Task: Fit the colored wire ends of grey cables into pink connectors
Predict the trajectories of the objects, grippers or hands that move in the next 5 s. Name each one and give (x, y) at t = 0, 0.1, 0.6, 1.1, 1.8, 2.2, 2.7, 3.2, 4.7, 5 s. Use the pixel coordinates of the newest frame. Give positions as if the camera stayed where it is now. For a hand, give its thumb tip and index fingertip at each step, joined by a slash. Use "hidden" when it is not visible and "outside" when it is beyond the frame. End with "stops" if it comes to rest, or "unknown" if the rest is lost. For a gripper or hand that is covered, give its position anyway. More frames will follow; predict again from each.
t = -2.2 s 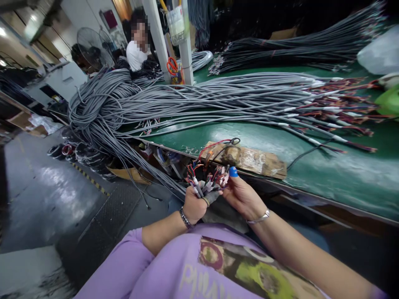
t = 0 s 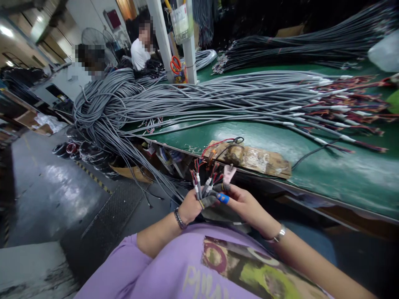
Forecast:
bunch of grey cables with colored wire ends: (203, 189) (204, 190) (197, 189) (200, 186) (201, 187) (205, 187) (196, 184) (204, 189) stops
left hand: (217, 198)/(217, 196) (221, 204)/(219, 196) (211, 194)/(212, 192) (218, 195)/(216, 188) (218, 193)/(211, 199) (222, 202)/(214, 201) (212, 186)/(209, 194) (223, 199)/(215, 206) stops
right hand: (217, 200)/(216, 193) (215, 201)/(216, 195) (220, 197)/(218, 198) (210, 203)/(215, 206) (218, 192)/(219, 194) (217, 194)/(217, 196) (216, 193)/(218, 199) (217, 190)/(219, 196) (215, 193)/(213, 190) (215, 193)/(214, 193)

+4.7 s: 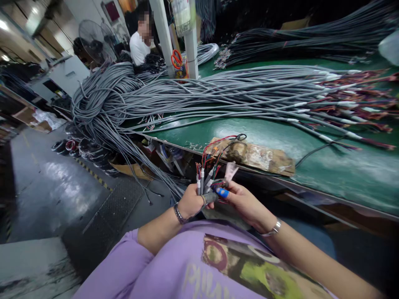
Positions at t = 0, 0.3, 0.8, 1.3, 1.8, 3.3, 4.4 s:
bunch of grey cables with colored wire ends: (203, 186) (203, 186) (199, 185) (201, 185) (203, 186) (212, 178) (208, 183)
left hand: (222, 195)/(214, 202) (222, 196)/(214, 203) (217, 188)/(212, 198) (221, 193)/(213, 202) (222, 196)/(214, 203) (234, 189)/(224, 195) (230, 195)/(220, 202)
right hand: (217, 190)/(214, 188) (217, 191)/(215, 191) (218, 188)/(220, 191) (224, 182)/(227, 189) (218, 191)/(215, 189) (239, 164)/(230, 181) (236, 167)/(224, 172)

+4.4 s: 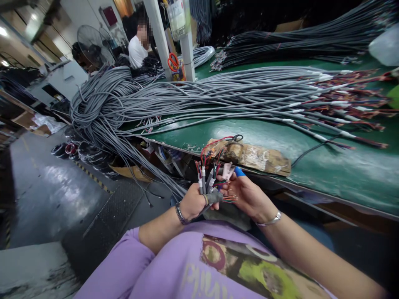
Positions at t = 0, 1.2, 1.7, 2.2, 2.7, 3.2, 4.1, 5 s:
left hand: (227, 195)/(218, 203) (231, 190)/(223, 200) (224, 192)/(218, 201) (229, 187)/(221, 197) (230, 188)/(224, 198) (223, 190)/(219, 201) (224, 188)/(220, 198) (223, 192)/(217, 201)
right hand: (234, 168)/(222, 173) (232, 165)/(221, 174) (229, 169)/(221, 172) (234, 163)/(225, 173) (236, 163)/(222, 171) (230, 169)/(224, 172) (238, 164)/(221, 175) (231, 185)/(226, 191)

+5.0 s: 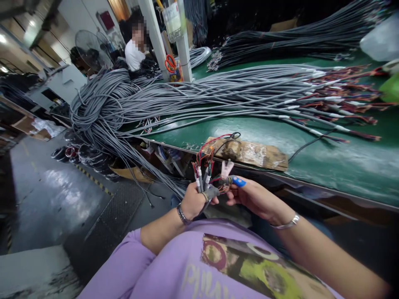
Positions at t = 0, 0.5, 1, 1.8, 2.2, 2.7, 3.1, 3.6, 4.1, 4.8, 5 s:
bunch of grey cables with colored wire ends: (203, 184) (214, 192) (201, 185) (201, 187) (198, 185) (196, 184) (196, 182) (206, 178) (210, 180) (205, 182) (206, 180)
left hand: (222, 189)/(217, 198) (230, 204)/(222, 211) (218, 188)/(216, 198) (219, 191)/(216, 197) (215, 186)/(215, 196) (212, 184)/(212, 190) (213, 184)/(212, 191) (225, 184)/(220, 193) (229, 186)/(224, 196) (224, 186)/(219, 197) (226, 184)/(221, 195)
right hand: (230, 181)/(225, 188) (218, 185)/(219, 184) (217, 188)/(217, 190) (212, 184)/(213, 190) (216, 187)/(218, 190) (215, 192)/(216, 195) (227, 185)/(224, 187) (232, 163)/(224, 174) (229, 163)/(217, 172) (229, 166)/(222, 172) (232, 166)/(228, 175)

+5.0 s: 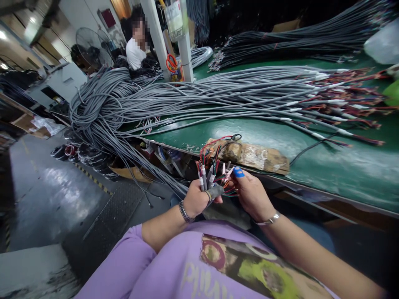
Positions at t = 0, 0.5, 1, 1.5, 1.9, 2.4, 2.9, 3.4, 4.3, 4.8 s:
bunch of grey cables with colored wire ends: (206, 182) (209, 182) (202, 186) (207, 182) (209, 183) (209, 182) (205, 186) (201, 189) (199, 184) (205, 181)
left hand: (226, 187)/(221, 198) (228, 188)/(223, 199) (221, 191)/(218, 200) (226, 186)/(221, 196) (228, 188)/(223, 199) (229, 186)/(222, 197) (223, 190)/(221, 199) (218, 192)/(217, 201) (217, 187)/(215, 197) (223, 183)/(221, 195)
right hand: (233, 168)/(229, 177) (232, 164)/(220, 173) (231, 168)/(223, 171) (230, 167)/(221, 175) (231, 168)/(218, 173) (231, 167)/(217, 173) (232, 167)/(222, 171) (233, 174)/(223, 183) (227, 183)/(226, 187) (236, 166)/(224, 176)

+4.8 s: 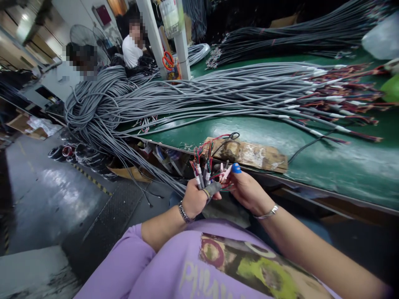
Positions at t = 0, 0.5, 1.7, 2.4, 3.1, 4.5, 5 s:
bunch of grey cables with colored wire ends: (203, 180) (204, 184) (201, 184) (205, 186) (209, 188) (200, 187) (203, 190)
left hand: (221, 183)/(219, 195) (223, 187)/(220, 199) (219, 189)/(216, 200) (223, 190)/(220, 198) (229, 198)/(223, 203) (218, 188)/(216, 199) (223, 200)/(218, 207)
right hand: (234, 165)/(222, 176) (236, 162)/(216, 170) (222, 186)/(223, 186) (219, 186)/(219, 186) (215, 191)/(215, 189) (229, 197)/(219, 189) (215, 188)/(217, 193)

